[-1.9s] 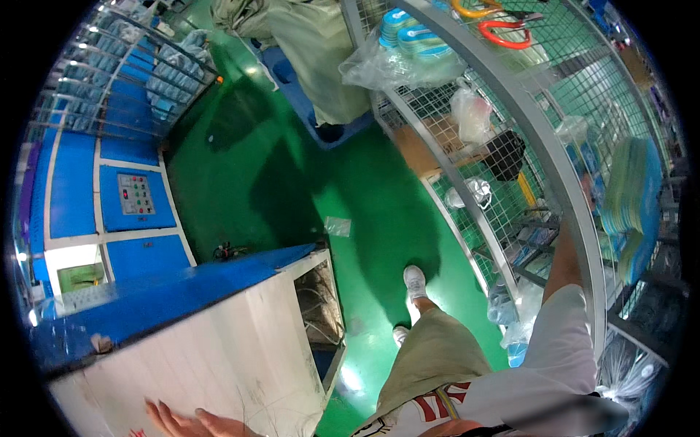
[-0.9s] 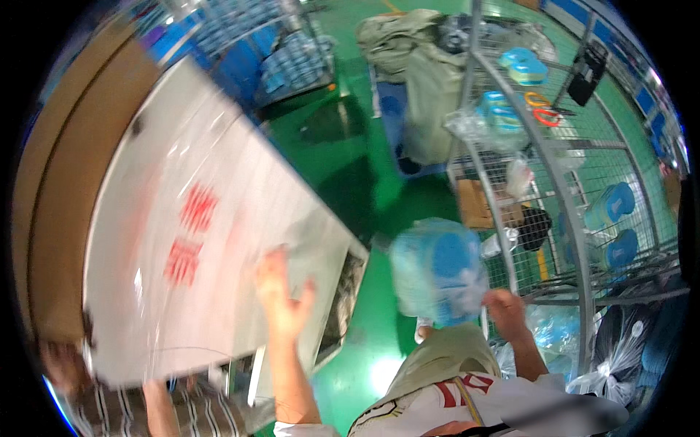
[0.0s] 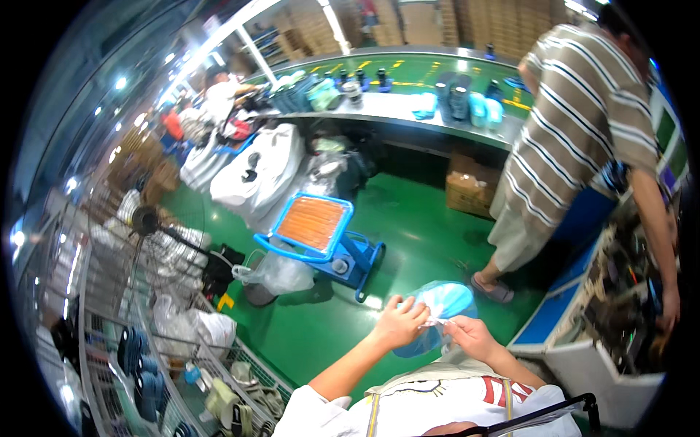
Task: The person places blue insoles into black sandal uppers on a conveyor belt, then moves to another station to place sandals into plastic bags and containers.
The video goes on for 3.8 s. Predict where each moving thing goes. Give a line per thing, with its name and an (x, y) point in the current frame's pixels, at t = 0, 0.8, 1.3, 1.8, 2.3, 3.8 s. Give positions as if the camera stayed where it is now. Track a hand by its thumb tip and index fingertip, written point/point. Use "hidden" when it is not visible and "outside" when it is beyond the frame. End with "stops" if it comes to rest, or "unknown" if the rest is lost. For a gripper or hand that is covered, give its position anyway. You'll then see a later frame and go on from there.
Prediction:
clear plastic bag of blue insoles: (434, 315) (344, 187) (336, 139) (312, 129) (294, 145) (298, 171)
left hand: (423, 326)/(426, 311) (329, 185)/(347, 197) (347, 155)/(332, 149) (329, 147)/(322, 145) (305, 156)/(299, 158) (308, 179)/(307, 182)
right hand: (448, 327)/(444, 334) (362, 225)/(359, 223) (331, 148)/(338, 150) (331, 126)/(323, 130) (304, 148)/(285, 148) (298, 160)/(300, 161)

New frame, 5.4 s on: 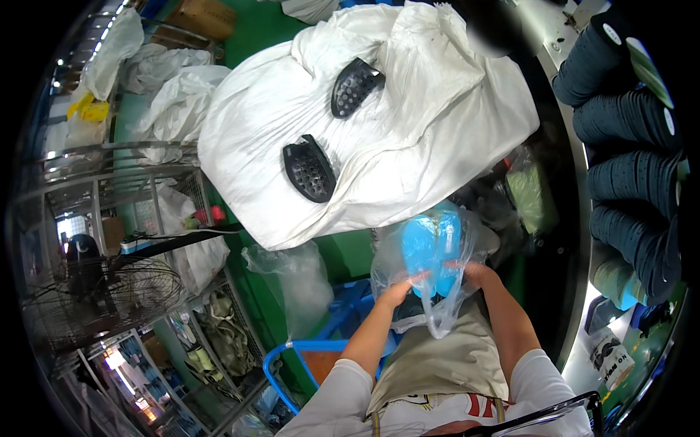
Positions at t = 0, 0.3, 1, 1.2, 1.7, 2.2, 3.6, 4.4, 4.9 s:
clear plastic bag of blue insoles: (429, 262) (429, 265) (425, 274) (427, 268) (423, 299) stops
stack of blue insoles: (417, 249) (416, 250) (410, 265) (413, 290) (414, 377) outside (565, 406) outside outside
stack of blue insoles: (445, 246) (445, 246) (451, 277) (448, 309) outside hidden outside outside outside
left hand: (425, 274)/(427, 268) (417, 261)/(420, 258) (404, 270)/(410, 265) (402, 285)/(421, 283) (398, 396)/(427, 341) outside (567, 402)/(568, 372) outside/(560, 424) outside
right hand: (444, 264)/(444, 259) (444, 262)/(446, 248) (459, 274)/(451, 263) (454, 295)/(456, 272) (461, 436)/(519, 344) outside (545, 436)/(551, 411) outside outside

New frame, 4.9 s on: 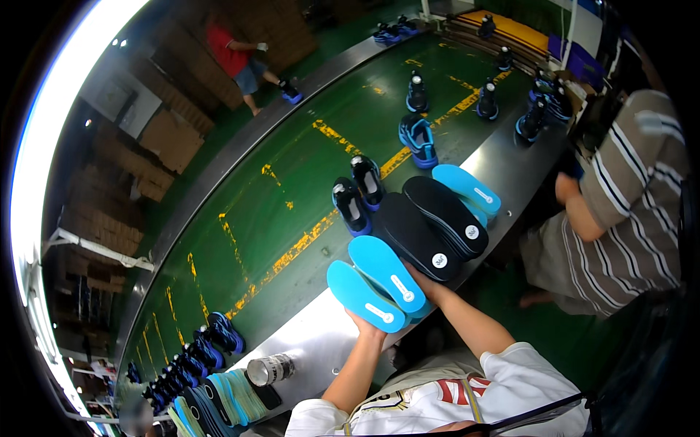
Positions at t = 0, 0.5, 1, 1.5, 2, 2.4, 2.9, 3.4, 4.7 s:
stack of blue insoles: (365, 297) (372, 287) (379, 278) (379, 278) (379, 278) (379, 278) (379, 278) (379, 278) hidden
stack of blue insoles: (389, 275) (398, 265) (400, 249) (400, 249) (400, 249) (400, 249) (400, 249) (400, 249) hidden
clear bottle with printed white label: (271, 369) (271, 369) (271, 369) (271, 369) (271, 369) (271, 369) (271, 369) (271, 369) (322, 407)
blue chair with wooden seat: hidden hidden hidden (473, 403) (457, 408) hidden hidden hidden (376, 426)
left hand: (349, 291)/(365, 279) (355, 280)/(371, 266) (334, 322)/(333, 324) (308, 326)/(295, 314) (318, 314)/(299, 309) (323, 324)/(303, 318) (329, 319)/(310, 311) (354, 343)/(334, 337) (336, 403)/(321, 415)
right hand: (400, 259)/(383, 269) (422, 275)/(412, 274) (467, 310)/(462, 309) (483, 415)/(484, 415) (453, 412)/(457, 408) (457, 369)/(461, 363) (467, 336)/(469, 325) (444, 329)/(433, 313) (321, 373)/(300, 371)

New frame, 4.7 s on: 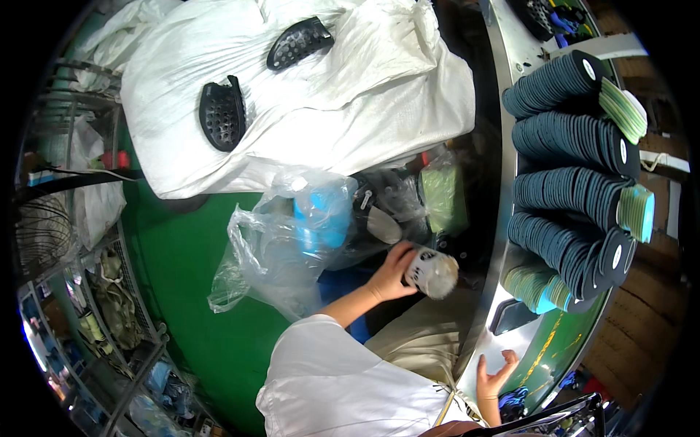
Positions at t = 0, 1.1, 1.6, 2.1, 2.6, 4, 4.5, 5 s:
clear bottle with printed white label: (429, 271) (463, 295) (461, 289) (460, 288) (458, 287) (459, 284) (461, 276) hidden
bag of pale green insoles: (443, 197) (443, 197) (438, 197) (361, 219) (366, 211) stops
left hand: (417, 287)/(416, 252) (431, 243)/(418, 207) (437, 231)/(430, 222) (337, 220)/(333, 214) (402, 198)/(399, 180) (422, 248)/(443, 215) (438, 284)/(452, 240) (453, 182)/(454, 153)
right hand: (481, 359)/(504, 351) (451, 337)/(485, 293) (449, 331)/(485, 285) (447, 329)/(482, 286) (448, 329)/(482, 287) (448, 330)/(487, 287) (452, 322)/(493, 285) (458, 313)/(485, 282)

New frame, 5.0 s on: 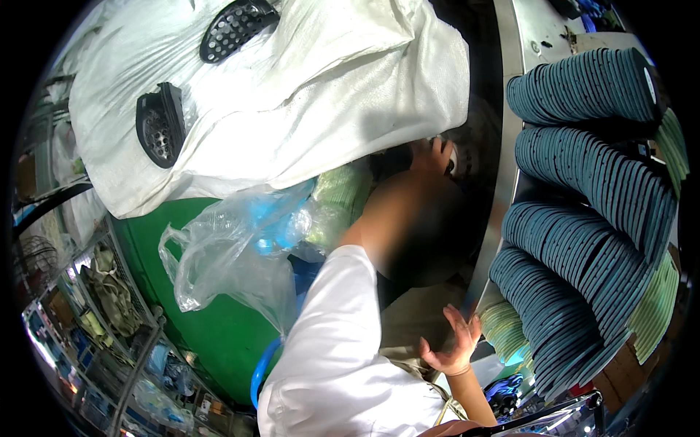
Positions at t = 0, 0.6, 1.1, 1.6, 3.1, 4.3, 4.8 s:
single blue insole: hidden hidden hidden hidden outside outside (502, 404)
black and blue sneaker: hidden hidden hidden hidden (502, 341) (502, 341) (488, 348)
left hand: (442, 173)/(446, 139) (473, 151)/(475, 158) (475, 150)/(484, 160) (475, 151)/(487, 164) (457, 366)/(477, 341) (509, 392)/(525, 393) (521, 384)/(516, 379)
right hand: (426, 339)/(458, 315) (423, 350)/(445, 323) (425, 352)/(444, 325) (428, 348)/(444, 325) outside outside (493, 411)/(495, 409)

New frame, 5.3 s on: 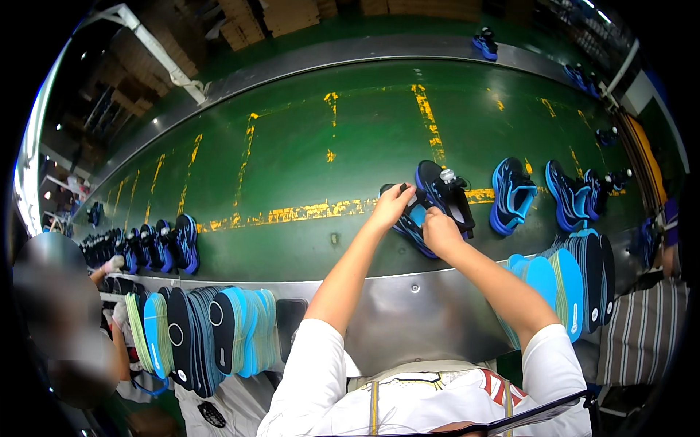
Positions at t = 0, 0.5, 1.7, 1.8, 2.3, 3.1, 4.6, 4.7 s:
black and blue sneaker: (411, 222) (420, 224) (419, 227) (418, 228) (416, 224) (412, 219) (406, 204) (406, 204)
left hand: (414, 188)/(415, 190) (418, 198)/(407, 195) (416, 199)/(411, 198) (417, 199)/(412, 199) (426, 199)/(422, 188) (426, 219)/(432, 205) (450, 193)/(443, 165) (449, 182)/(439, 164)
right hand: (429, 226)/(429, 226) (434, 226)/(434, 226) (437, 241)/(427, 234) (433, 241)/(423, 232) (428, 233)/(418, 226) (421, 238)/(416, 232) (595, 304)/(604, 295) (605, 296)/(613, 289)

